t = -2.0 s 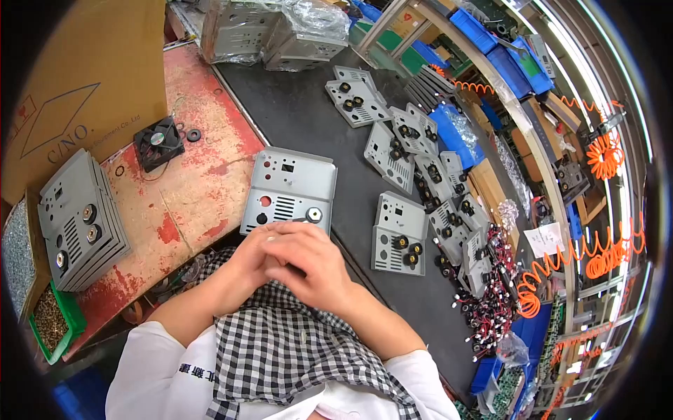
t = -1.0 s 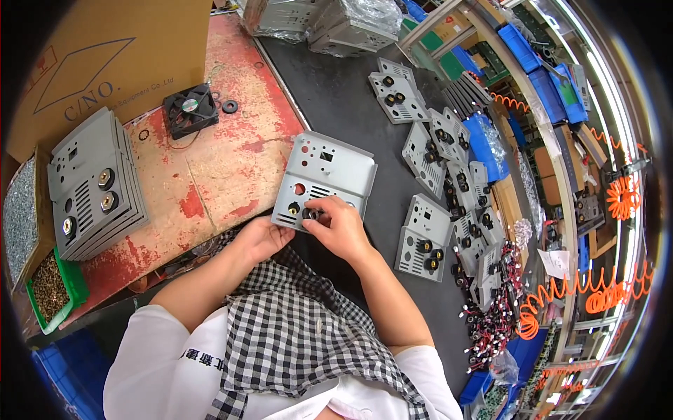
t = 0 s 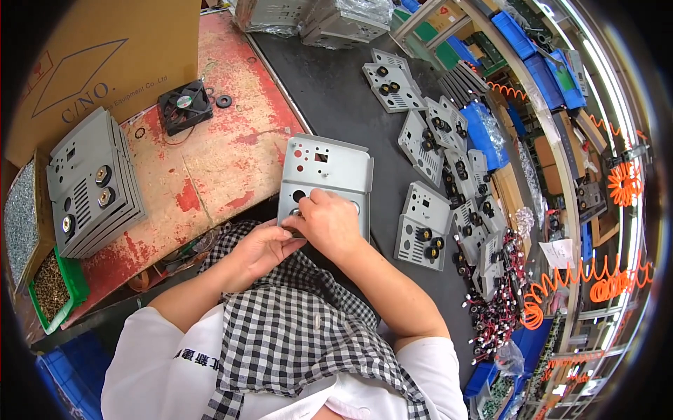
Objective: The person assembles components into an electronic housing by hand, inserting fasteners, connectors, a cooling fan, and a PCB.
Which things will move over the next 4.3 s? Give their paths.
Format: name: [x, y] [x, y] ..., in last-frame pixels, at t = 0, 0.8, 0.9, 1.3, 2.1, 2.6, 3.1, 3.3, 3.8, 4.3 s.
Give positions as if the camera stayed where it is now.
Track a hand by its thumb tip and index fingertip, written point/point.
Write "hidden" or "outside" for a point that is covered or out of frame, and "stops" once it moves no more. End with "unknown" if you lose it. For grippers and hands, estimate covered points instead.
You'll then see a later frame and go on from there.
grey metal housing panel: [326, 187] [295, 175] [271, 158] [69, 156] [93, 176] stops
grey metal housing panel: [424, 226] [424, 226] [424, 226] [424, 226] [424, 226] [419, 227] [372, 184] [363, 178] [363, 178] [360, 173]
grey metal housing panel: [491, 265] [491, 265] [491, 265] [491, 265] [491, 265] [491, 265] [491, 265] [491, 265] [483, 263] [413, 242]
black and brass socket connector: [296, 215] [264, 210] [237, 200] [65, 210] [62, 220] stops
black and brass socket connector: [437, 243] [437, 243] [437, 243] [437, 243] [437, 243] [437, 243] [391, 203] [384, 200] [379, 200] [354, 201]
black and brass socket connector: [432, 253] [432, 253] [432, 253] [432, 253] [432, 253] [432, 253] [384, 216] [363, 199] [358, 196] [355, 189]
black and brass socket connector: [425, 234] [425, 234] [425, 234] [425, 234] [425, 234] [425, 234] [381, 192] [362, 177] [360, 175] [360, 171]
black and brass socket connector: hidden hidden hidden hidden hidden [496, 259] [496, 259] [496, 259] [490, 253] [405, 232]
left hand: [286, 233]/[296, 220] [258, 225]/[270, 204] [231, 220]/[242, 195] [60, 238]/[52, 201] [44, 245]/[32, 226] [280, 226]/[287, 211] [347, 209]/[343, 226] [340, 198]/[341, 218] [336, 196]/[337, 212] [329, 183]/[335, 203]
right hand: [292, 223]/[305, 215] [314, 216]/[312, 198] [322, 217]/[326, 195] [157, 185]/[153, 173] [209, 230]/[195, 204] [424, 275]/[432, 268] [374, 234]/[377, 229] [439, 231]/[449, 223] [459, 273]/[462, 267] [410, 288]/[410, 284]

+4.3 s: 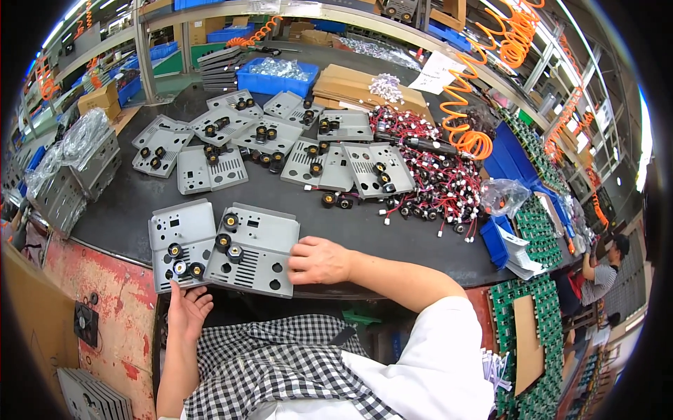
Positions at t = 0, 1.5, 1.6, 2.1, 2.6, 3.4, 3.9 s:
grey metal housing panel: [183, 246] [184, 246] [184, 246] [184, 246] [153, 282] [141, 287] [141, 287]
grey metal housing panel: [252, 250] [258, 250] [259, 250] [239, 246] stops
grey metal housing panel: [377, 169] [339, 245] [340, 242] [321, 251] stops
black and brass socket connector: [196, 270] [197, 269] [197, 269] [197, 269] [169, 299] [169, 311] [187, 293]
black and brass socket connector: [180, 268] [179, 269] [179, 269] [179, 269] [157, 300] [132, 316] [132, 316]
black and brass socket connector: [175, 250] [173, 251] [173, 251] [173, 251] [142, 297] [128, 304] [128, 304]
black and brass socket connector: [234, 253] [250, 248] stops
left hand: [170, 280]/[194, 281] [247, 271]/[264, 277] [256, 275]/[275, 281] [248, 295]/[258, 294] [167, 305]/[184, 295] [175, 318]/[165, 311] [197, 303]/[193, 300]
right hand: [301, 276]/[295, 276] [359, 290]/[359, 287] [354, 287]/[354, 282] [229, 294]/[215, 277] [194, 303]/[190, 301] [188, 316]/[170, 299] [195, 287]/[197, 283]

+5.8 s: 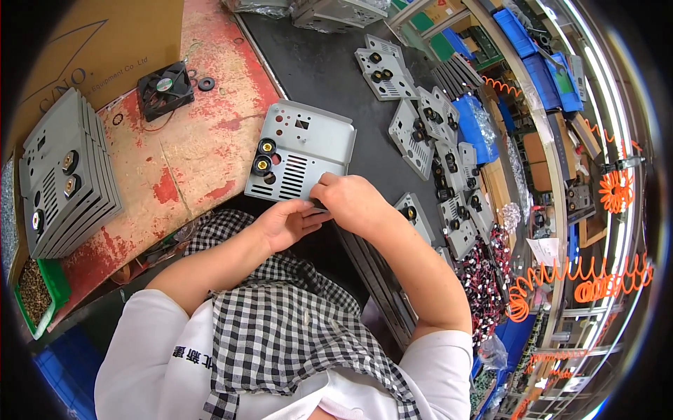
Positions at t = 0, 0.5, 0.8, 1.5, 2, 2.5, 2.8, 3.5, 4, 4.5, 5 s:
black and brass socket connector: [262, 165] [262, 165] [262, 165] [262, 165] [268, 163] [335, 198] [342, 216] [323, 213] [313, 210] [310, 219] hidden
left hand: [307, 203]/[318, 198] [308, 203]/[321, 198] [312, 204]/[325, 198] [313, 199]/[325, 196] [312, 222]/[319, 217] [323, 208]/[321, 202] [329, 212]/[334, 215] [308, 208]/[315, 209] [297, 208]/[306, 210] [298, 213]/[301, 217] [298, 181]/[307, 179]
right hand: [332, 204]/[324, 195] [331, 202]/[328, 190] [338, 187]/[339, 176] [335, 179]/[336, 175] [272, 179]/[272, 152] [325, 217]/[338, 192] [343, 219]/[348, 205] [320, 223]/[325, 200] [310, 219]/[319, 203] [314, 229]/[314, 209] [328, 204]/[336, 183]

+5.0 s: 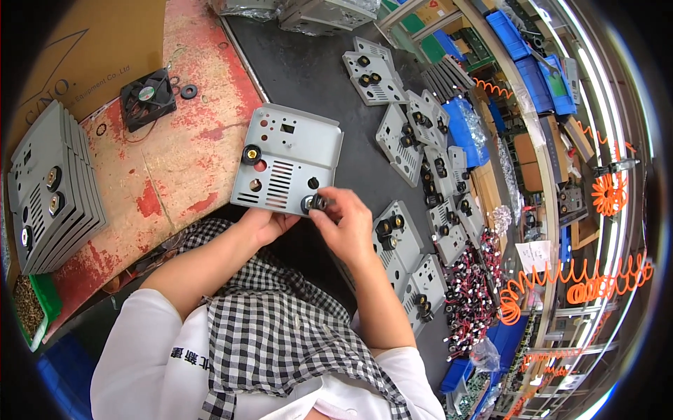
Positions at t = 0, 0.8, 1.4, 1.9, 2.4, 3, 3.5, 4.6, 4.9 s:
grey metal housing panel: [288, 161] [283, 175] [286, 174] [288, 173] stops
black and brass socket connector: [309, 205] [304, 220] [308, 218] [310, 218] [311, 217] hidden hidden hidden hidden
black and brass socket connector: [251, 154] [251, 154] [251, 154] [251, 154] [251, 154] [262, 176] [311, 213] [238, 231] [255, 203]
left hand: [284, 189]/[293, 187] [294, 185]/[309, 188] [295, 186]/[310, 187] [299, 183]/[315, 186] [299, 184]/[316, 186] [276, 244]/[278, 237] [300, 215]/[305, 211] [232, 221]/[239, 224] [244, 204]/[255, 201]
right hand: [313, 215]/[321, 194] [312, 209]/[308, 195] [315, 201]/[323, 194] [330, 185]/[330, 182] [336, 182]/[333, 188] [266, 191]/[272, 163] [311, 212]/[315, 204] [266, 209]/[271, 186] [273, 214]/[277, 195]

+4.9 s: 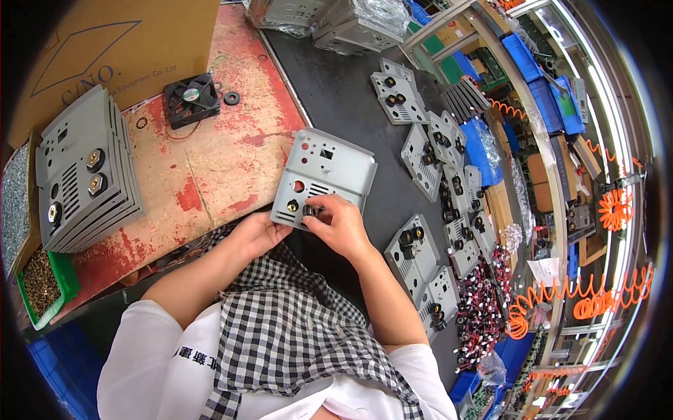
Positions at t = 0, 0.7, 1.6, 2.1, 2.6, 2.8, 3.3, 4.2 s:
grey metal housing panel: [325, 182] [324, 188] [339, 198] [339, 196] [340, 198] [340, 195] [338, 192] [56, 142]
black and brass socket connector: hidden [348, 208] [363, 224] [360, 223] [361, 220] [362, 219] [363, 216] [91, 137]
black and brass socket connector: [293, 207] hidden [308, 229] [305, 229] [301, 234] [310, 227] [308, 222] [40, 200]
left hand: [278, 209]/[288, 207] [286, 234]/[298, 219] [296, 244]/[307, 228] [295, 242]/[308, 226] [296, 244]/[308, 228] [296, 241]/[308, 225] [294, 235]/[306, 219] [199, 205]/[207, 183]
right hand: [308, 219]/[311, 202] [299, 229]/[298, 214] [310, 238]/[307, 224] [316, 241]/[307, 223] [304, 229]/[320, 223] [316, 215]/[328, 209] [327, 227]/[328, 220] [103, 206]/[96, 199]

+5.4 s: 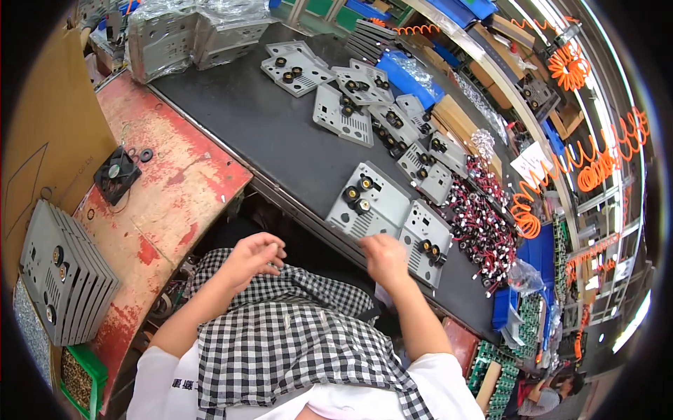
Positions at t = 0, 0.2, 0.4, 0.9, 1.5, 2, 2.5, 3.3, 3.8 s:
grey metal housing panel: [368, 206] [333, 193] [280, 184] [244, 178] stops
black and brass socket connector: [363, 206] [329, 199] [274, 192] [239, 185] [268, 210] [282, 209] [264, 216] [274, 228] [280, 206]
left hand: [274, 246]/[281, 246] [293, 233]/[300, 231] [258, 218]/[272, 215] [232, 213]/[247, 209] [270, 221]/[260, 202] [275, 215]/[280, 214] [264, 213]/[272, 213] [264, 226]/[271, 223] [271, 217]/[283, 208]
right hand: [365, 249]/[364, 243] [330, 241]/[328, 238] [292, 237]/[286, 234] [242, 196]/[240, 176] [284, 210]/[265, 197] [287, 212]/[290, 199] [272, 238]/[260, 226] [290, 215]/[286, 196] [289, 204]/[282, 189]

